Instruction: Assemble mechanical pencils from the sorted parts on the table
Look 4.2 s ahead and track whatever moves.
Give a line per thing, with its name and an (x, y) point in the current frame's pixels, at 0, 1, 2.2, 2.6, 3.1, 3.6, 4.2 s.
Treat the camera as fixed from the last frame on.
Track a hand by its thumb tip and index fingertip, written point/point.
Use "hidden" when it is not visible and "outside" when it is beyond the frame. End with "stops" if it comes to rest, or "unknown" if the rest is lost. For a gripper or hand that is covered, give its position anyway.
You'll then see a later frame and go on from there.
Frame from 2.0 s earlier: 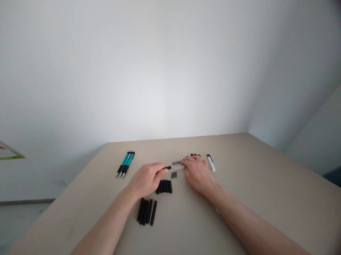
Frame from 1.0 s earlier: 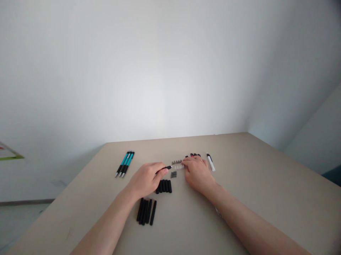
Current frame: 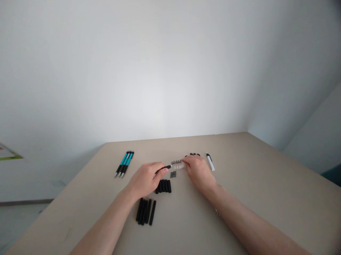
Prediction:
silver cone pencil tip: (182, 161) (172, 166) (173, 169) stops
left hand: (166, 169)/(161, 178) (166, 169)/(162, 178) (167, 171)/(167, 175) stops
right hand: (186, 162)/(180, 164) (175, 166)/(172, 167) (174, 167)/(175, 173) (175, 169)/(175, 172) (176, 169)/(175, 173) (177, 170)/(175, 172) (176, 168)/(177, 175)

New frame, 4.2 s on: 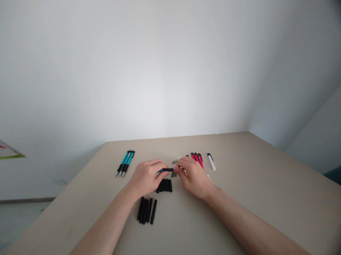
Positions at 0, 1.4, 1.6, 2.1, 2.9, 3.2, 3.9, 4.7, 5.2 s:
teal mechanical pencil with black grip: (161, 171) (163, 162) (164, 161) (163, 163) (163, 163) (164, 161) (163, 163) (167, 157) (167, 157)
silver cone pencil tip: (175, 169) (152, 150) (150, 149) (148, 151) hidden hidden hidden (151, 144) (152, 144)
left hand: (167, 171)/(167, 172) (160, 158)/(157, 156) (157, 155)/(153, 152) (150, 152)/(153, 152) (150, 152)/(154, 151) (150, 150)/(152, 149) (150, 150)/(152, 150) (153, 160)/(155, 142) (154, 164)/(156, 142)
right hand: (177, 167)/(177, 174) (169, 176)/(170, 170) (171, 172)/(173, 173) (173, 171)/(174, 174) (175, 171)/(176, 179) (172, 173)/(174, 171) (175, 172)/(175, 181) (178, 166)/(175, 172) (178, 166)/(175, 172)

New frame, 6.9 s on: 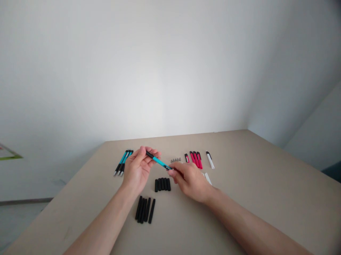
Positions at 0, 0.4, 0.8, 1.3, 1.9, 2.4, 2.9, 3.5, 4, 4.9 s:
teal mechanical pencil with black grip: (159, 161) (159, 170) (160, 169) (160, 169) (161, 169) (161, 169) (162, 170) (161, 170) (161, 170) (145, 151)
left hand: (147, 147)/(149, 151) (156, 151)/(157, 152) (160, 154)/(159, 151) (160, 153)/(159, 151) (161, 154)/(160, 153) (161, 155)/(160, 153) (162, 156)/(161, 154) (157, 151)/(159, 155) (156, 150)/(159, 154) (142, 150)/(141, 150)
right hand: (170, 172)/(168, 173) (163, 196)/(158, 185) (162, 195)/(160, 187) (162, 194)/(159, 187) (165, 198)/(157, 190) (165, 196)/(159, 191) (165, 197)/(159, 192) (167, 197)/(160, 193) (166, 199)/(159, 193) (178, 163)/(174, 158)

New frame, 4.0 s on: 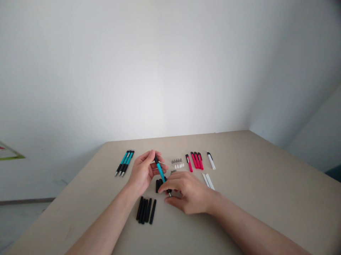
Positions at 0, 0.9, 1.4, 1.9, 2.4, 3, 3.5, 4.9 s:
teal mechanical pencil with black grip: (161, 171) (142, 154) (146, 160) (132, 161) stops
left hand: (157, 152)/(159, 155) (143, 151)/(141, 151) (144, 164)/(143, 167) (132, 165)/(130, 168) (131, 166)/(127, 167) (129, 166)/(127, 167) (128, 165)/(126, 166) (132, 163)/(131, 156)
right hand: (167, 200)/(159, 194) (178, 164)/(174, 159) (178, 166)/(172, 164) (177, 166)/(172, 166) (178, 168)/(172, 167) (177, 168)/(171, 168) stops

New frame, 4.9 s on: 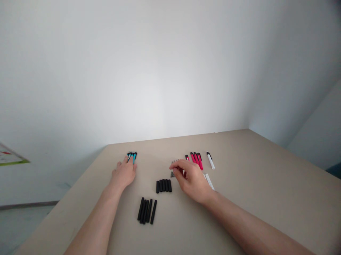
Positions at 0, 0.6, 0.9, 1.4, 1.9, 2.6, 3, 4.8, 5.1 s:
pink pencil barrel: (200, 161) (200, 161) (194, 162) (185, 163) (176, 165) (165, 165) (166, 162) (158, 158) (158, 157)
left hand: (134, 164)/(132, 158) (133, 165)/(132, 158) (134, 164)/(132, 156) (144, 159)/(147, 152) (162, 168)/(167, 154) (162, 167)/(163, 168) (160, 165)/(162, 167) (158, 162)/(158, 167) (158, 162)/(158, 168)
right hand: (176, 170)/(170, 171) (185, 162)/(180, 162) (202, 160)/(199, 157) (199, 162)/(199, 158) (177, 164)/(176, 158) (176, 165)/(174, 163) (178, 164)/(175, 165) unknown

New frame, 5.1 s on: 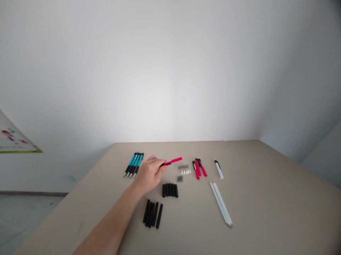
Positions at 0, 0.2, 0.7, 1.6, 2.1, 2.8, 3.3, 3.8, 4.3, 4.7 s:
pink pencil barrel: (171, 161) (171, 162) (172, 163) (175, 170) (175, 169) (174, 170) (173, 169) (170, 166) (166, 161) (167, 162)
left hand: (166, 166)/(166, 171) (167, 166)/(166, 171) (168, 168)/(170, 165) (174, 173)/(176, 169) (172, 170)/(174, 171) (170, 170)/(172, 171) (167, 170)/(170, 170) (163, 168)/(168, 169) (161, 164)/(168, 162) (162, 164)/(168, 164)

